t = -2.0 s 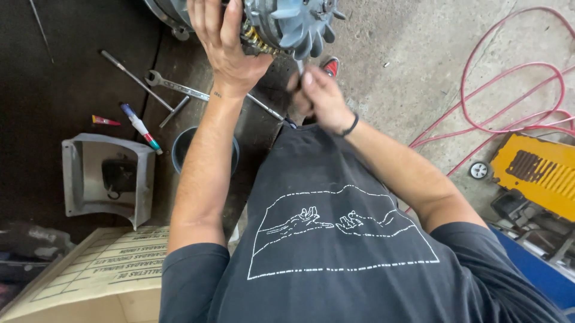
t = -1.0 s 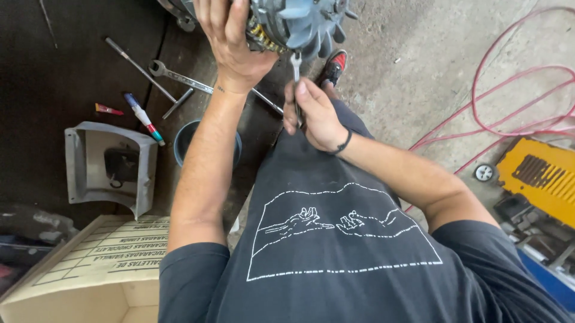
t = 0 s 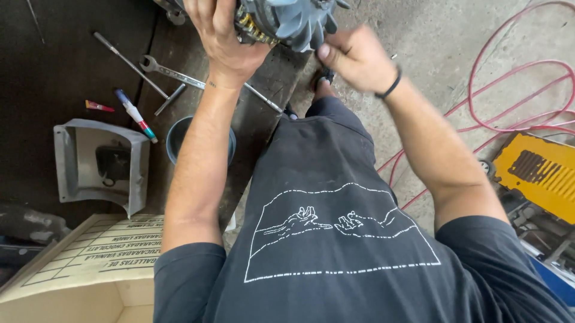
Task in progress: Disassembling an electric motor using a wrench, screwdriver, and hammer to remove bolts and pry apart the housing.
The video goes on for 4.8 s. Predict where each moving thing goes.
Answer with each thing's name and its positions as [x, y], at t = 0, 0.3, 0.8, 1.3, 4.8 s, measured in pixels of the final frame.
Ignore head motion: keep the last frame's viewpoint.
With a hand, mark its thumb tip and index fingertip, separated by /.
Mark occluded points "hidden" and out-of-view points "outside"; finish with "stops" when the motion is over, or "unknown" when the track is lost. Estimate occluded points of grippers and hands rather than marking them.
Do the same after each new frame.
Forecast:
electric motor with fan: [262, 11] [262, 11] [260, 14] [267, 11] [275, 34]
right hand: [321, 54]/[335, 67] [300, 67]/[290, 87] [329, 48]/[334, 61] [293, 67]/[282, 91] [290, 51]/[308, 31]

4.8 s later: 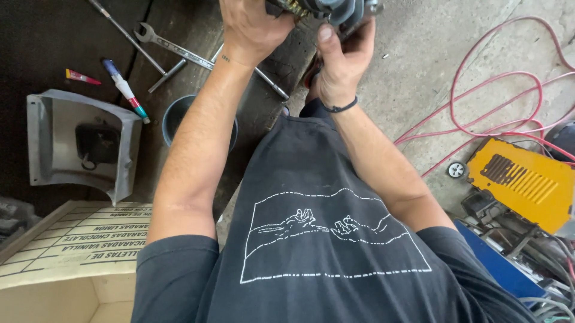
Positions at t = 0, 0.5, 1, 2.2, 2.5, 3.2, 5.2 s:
small silver combination wrench: hidden hidden [332, 71] [422, 3] outside outside outside
electric motor with fan: [310, 5] [309, 4] hidden outside outside outside hidden
right hand: [325, 26]/[345, 6] [330, 26]/[342, 10] [305, 83]/[310, 78] [428, 8]/[423, 1] outside outside outside

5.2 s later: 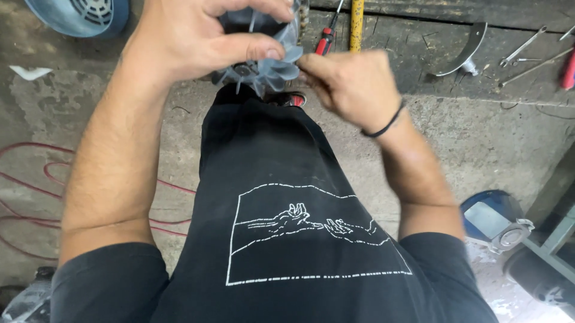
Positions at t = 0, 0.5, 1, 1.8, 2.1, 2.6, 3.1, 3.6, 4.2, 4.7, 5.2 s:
small silver combination wrench: [310, 70] [291, 93] [332, 59] [318, 76] [318, 80] [322, 72] [319, 81] [355, 91] [324, 104] [398, 47] [415, 17]
electric motor with fan: hidden hidden [256, 19] [261, 19] [242, 3] [242, 3] [242, 3] [242, 3] [242, 3] [242, 3] outside
right hand: [298, 72]/[308, 66] [291, 86]/[286, 81] [316, 53]/[333, 52] [296, 59]/[304, 45] [290, 81]/[301, 49] [304, 46]/[306, 44] [296, 48]/[305, 57] [322, 81]/[330, 78] [298, 100]/[312, 93] [391, 39]/[399, 32] outside

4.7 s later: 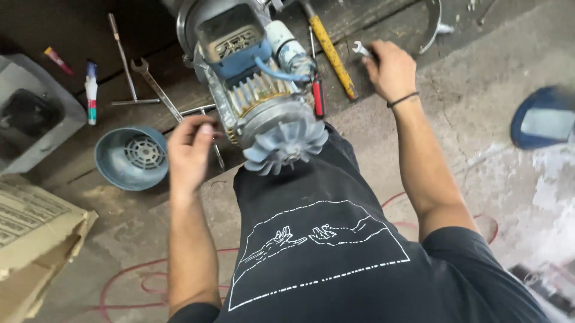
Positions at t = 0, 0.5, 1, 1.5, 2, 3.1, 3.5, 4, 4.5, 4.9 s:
small silver combination wrench: [372, 57] [372, 28] [372, 28] [372, 28] [372, 28] [372, 28] [372, 28] hidden hidden hidden
electric motor with fan: [252, 81] [253, 85] [254, 77] [255, 77] [254, 73] [259, 85] [232, 76] [238, 88] stops
left hand: [210, 125]/[212, 121] [224, 142]/[227, 125] [236, 141]/[218, 125] [243, 126]/[231, 114] [241, 126]/[230, 104] [186, 73]/[205, 82] [193, 64]/[203, 84] [198, 78]/[211, 83] [205, 81]/[215, 89] [192, 76]/[199, 95]
right hand: [366, 59]/[368, 50] [321, 43]/[329, 18] [323, 26]/[342, 11] [324, 106]/[315, 51] [309, 102]/[307, 54] [322, 101]/[325, 57] [324, 99]/[334, 95] [251, 106]/[235, 130] [248, 105]/[256, 119] [236, 125]/[254, 125]

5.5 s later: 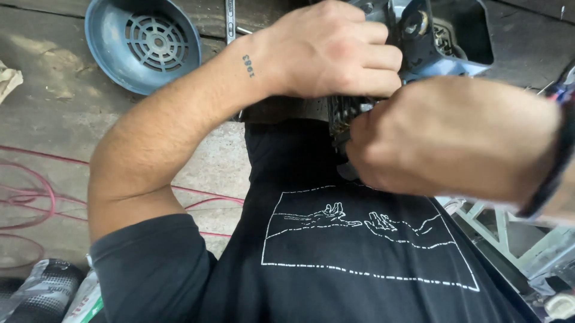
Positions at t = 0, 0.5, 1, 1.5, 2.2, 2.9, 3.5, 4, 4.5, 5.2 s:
electric motor with fan: [391, 81] [389, 78] [389, 77] [383, 77] [385, 76] [389, 80] [401, 82] [402, 83] [423, 85] [456, 90]
left hand: [388, 55]/[373, 79] [365, 27]/[374, 19] [365, 31]/[394, 17] [358, 23]/[381, 20] [367, 28]/[383, 22] [371, 24]/[385, 24] [371, 20]/[385, 16] [364, 23]/[389, 21] unknown
right hand: [386, 127]/[410, 149] [400, 64]/[409, 46] [463, 45]/[454, 30] [420, 136]/[399, 120] [405, 128]/[404, 141] [389, 141]/[403, 145] [447, 140]/[424, 126] [429, 132]/[418, 114] [491, 146]/[484, 124] [479, 142]/[466, 139]

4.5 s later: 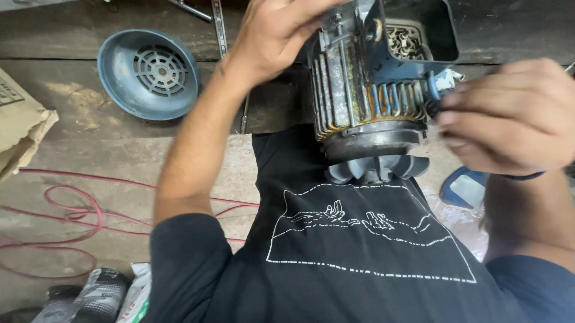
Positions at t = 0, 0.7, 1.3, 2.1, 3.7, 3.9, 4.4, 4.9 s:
electric motor with fan: [378, 86] [408, 87] [438, 73] [407, 79] [420, 93] [400, 92] [409, 95] [404, 84]
right hand: [450, 139]/[442, 117] [443, 135]/[431, 134] [457, 131]/[436, 127] [433, 31]/[411, 22] unknown

